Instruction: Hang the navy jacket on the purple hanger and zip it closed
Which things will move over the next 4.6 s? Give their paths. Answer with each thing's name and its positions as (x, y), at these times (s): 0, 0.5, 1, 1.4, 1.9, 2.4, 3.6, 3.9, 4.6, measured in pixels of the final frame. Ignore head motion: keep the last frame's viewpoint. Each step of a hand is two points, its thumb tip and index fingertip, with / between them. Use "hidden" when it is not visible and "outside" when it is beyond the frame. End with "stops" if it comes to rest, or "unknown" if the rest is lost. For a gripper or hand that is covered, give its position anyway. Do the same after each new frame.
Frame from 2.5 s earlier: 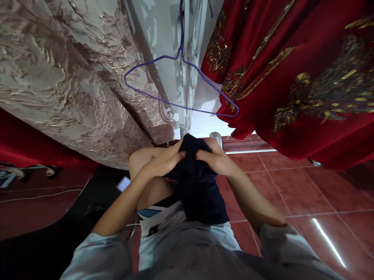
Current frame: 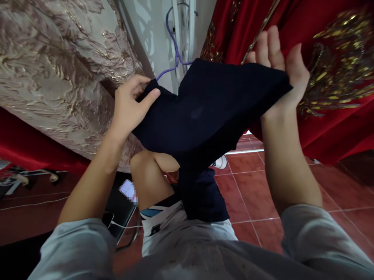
navy jacket: (199, 124) (187, 139) (170, 174) (184, 153) (188, 124) (188, 123) (189, 128) (192, 126) (187, 129)
purple hanger: (177, 62) (141, 90) (159, 121) (190, 101) (214, 42) (206, 41) (196, 69) stops
left hand: (157, 90)/(152, 87) (144, 95)/(144, 95) (184, 116)/(171, 127) (149, 101)/(155, 87) (146, 118)/(138, 101) (179, 133)/(173, 134) (185, 116)/(177, 104) (189, 126)/(182, 113) (187, 151)/(186, 152)
right hand: (295, 46)/(266, 36) (233, 50)/(211, 73) (179, 135)/(174, 110) (212, 130)/(220, 100) (231, 104)/(248, 55) (224, 95)/(237, 52) (200, 143)/(195, 151) (186, 142)/(185, 151) (186, 148)/(186, 158)

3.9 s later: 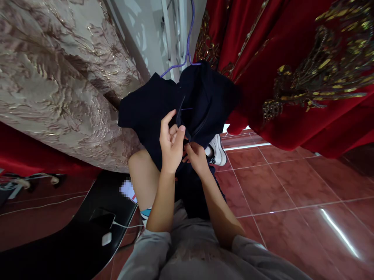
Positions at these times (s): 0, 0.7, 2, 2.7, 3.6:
navy jacket: (188, 124) (183, 127) (193, 133) (198, 147) (195, 166)
left hand: (184, 125)/(176, 111) (184, 150)/(184, 151) (152, 126)/(152, 132) (194, 134)/(194, 134) (201, 138)/(204, 143)
right hand: (183, 141)/(183, 150) (183, 148)/(184, 157) (193, 130)/(194, 139) (198, 102)/(206, 78) (183, 153)/(195, 158)

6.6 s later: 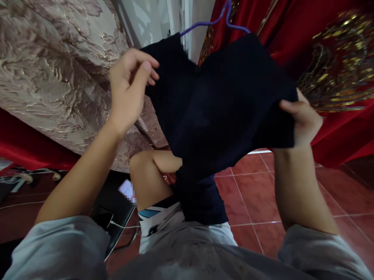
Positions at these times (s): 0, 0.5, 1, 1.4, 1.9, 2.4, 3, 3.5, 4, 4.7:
navy jacket: (210, 113) (171, 168) (182, 133) (185, 139) (190, 132) (190, 133) (187, 132) (186, 141) (192, 149) (187, 159)
purple hanger: (226, 20) (127, 136) (155, 52) (175, 69) stops
left hand: (159, 59)/(161, 65) (138, 147)/(144, 149) (123, 96)/(111, 70) (172, 142)/(173, 127) (179, 149)/(157, 138) (175, 152)/(165, 142) (190, 146)/(188, 147) (145, 90)/(145, 92) unknown
right hand: (278, 98)/(264, 92) (202, 136)/(197, 113) (245, 61)/(243, 70) (259, 96)/(252, 102) (188, 147)/(186, 154) (189, 147)/(190, 157) (181, 80)/(180, 96) (180, 116)/(184, 126) (193, 144)/(193, 148) (186, 117)/(199, 123)

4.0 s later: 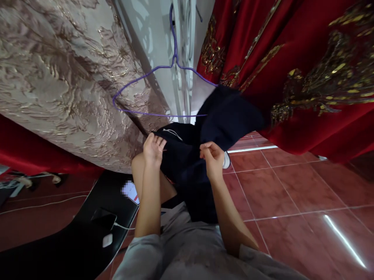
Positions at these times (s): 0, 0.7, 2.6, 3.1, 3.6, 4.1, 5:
navy jacket: (198, 148) (196, 159) (200, 126) (196, 155) (175, 176) (191, 128) (191, 128)
purple hanger: (175, 70) (175, 70) (175, 70) (149, 96) (175, 114) (196, 36) (197, 68)
right hand: (198, 143)/(199, 147) (194, 115)/(207, 121) unknown

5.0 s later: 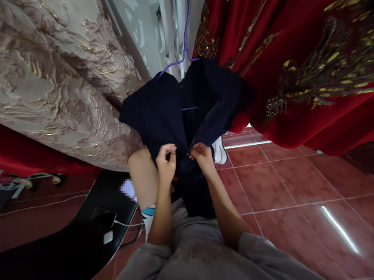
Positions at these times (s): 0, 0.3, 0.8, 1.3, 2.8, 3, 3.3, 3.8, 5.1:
navy jacket: (186, 124) (186, 123) (185, 125) (186, 124) (195, 135) (197, 140) (200, 153) (197, 171) (190, 153)
left hand: (175, 151)/(173, 149) (185, 153)/(187, 155) (182, 154)/(182, 157) (185, 153)/(190, 154) (151, 132)/(151, 134) (165, 134)/(168, 137) (196, 135)/(197, 135) (190, 143)/(186, 145) (123, 141)/(132, 142)
right hand: (189, 150)/(192, 149) (187, 151)/(188, 151) (184, 156)/(186, 157) (185, 153)/(189, 158) (196, 136)/(197, 143) (211, 136)/(211, 138) (190, 144)/(187, 131) (209, 144)/(198, 147) (211, 106)/(221, 118)

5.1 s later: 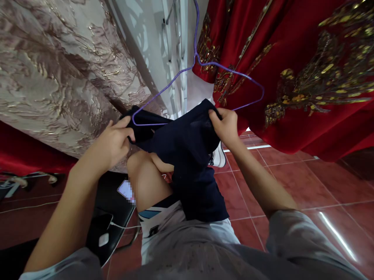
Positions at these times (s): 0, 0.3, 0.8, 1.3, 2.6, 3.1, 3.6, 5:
navy jacket: (190, 156) (182, 155) (190, 156) (183, 157) (196, 124) (210, 111) (186, 145) (189, 130)
purple hanger: (197, 72) (190, 73) (198, 70) (191, 73) (189, 63) (210, 30) (136, 84) (175, 55)
left hand: (124, 142)/(134, 143) (138, 103)/(145, 101) (145, 105)/(144, 101) (152, 92)/(155, 75) (151, 99)/(147, 93) (162, 96)/(161, 73) (157, 107)/(160, 101) (173, 146)/(179, 131)
right hand: (211, 110)/(221, 122) (197, 120)/(205, 132) (211, 117)/(221, 127) (200, 123)/(207, 134) (259, 85)/(235, 90) (298, 66)/(280, 68) (188, 192)/(175, 183) (261, 97)/(255, 99)

